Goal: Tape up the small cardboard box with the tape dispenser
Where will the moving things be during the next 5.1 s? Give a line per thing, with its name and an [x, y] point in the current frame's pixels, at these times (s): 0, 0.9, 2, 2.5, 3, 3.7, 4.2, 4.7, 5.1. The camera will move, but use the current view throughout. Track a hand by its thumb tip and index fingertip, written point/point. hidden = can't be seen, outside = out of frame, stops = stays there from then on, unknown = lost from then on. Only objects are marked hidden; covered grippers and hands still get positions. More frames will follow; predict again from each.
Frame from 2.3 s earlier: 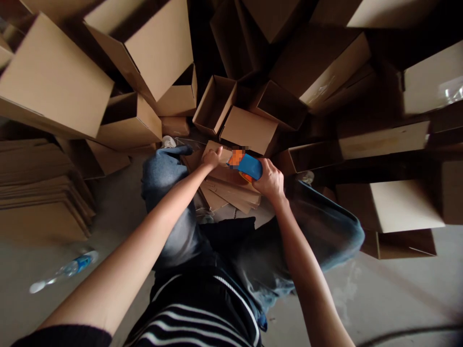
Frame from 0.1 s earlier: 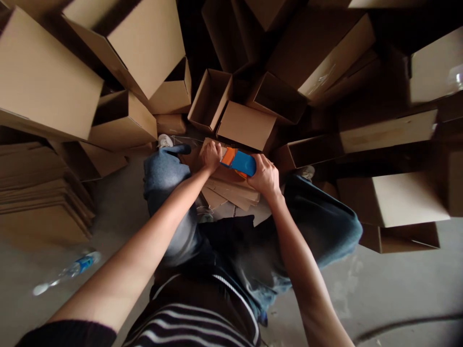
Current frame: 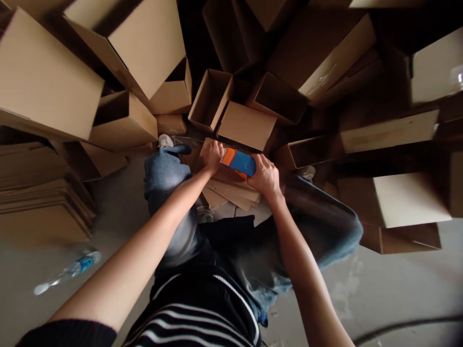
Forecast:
left hand: [219, 145]/[218, 145] [224, 146]/[221, 145] [226, 147]/[225, 147] [225, 147]/[225, 148] [227, 146]/[226, 149] [229, 145]/[227, 150] [223, 144]/[226, 148] [225, 144]/[226, 148] [229, 145]/[229, 150]

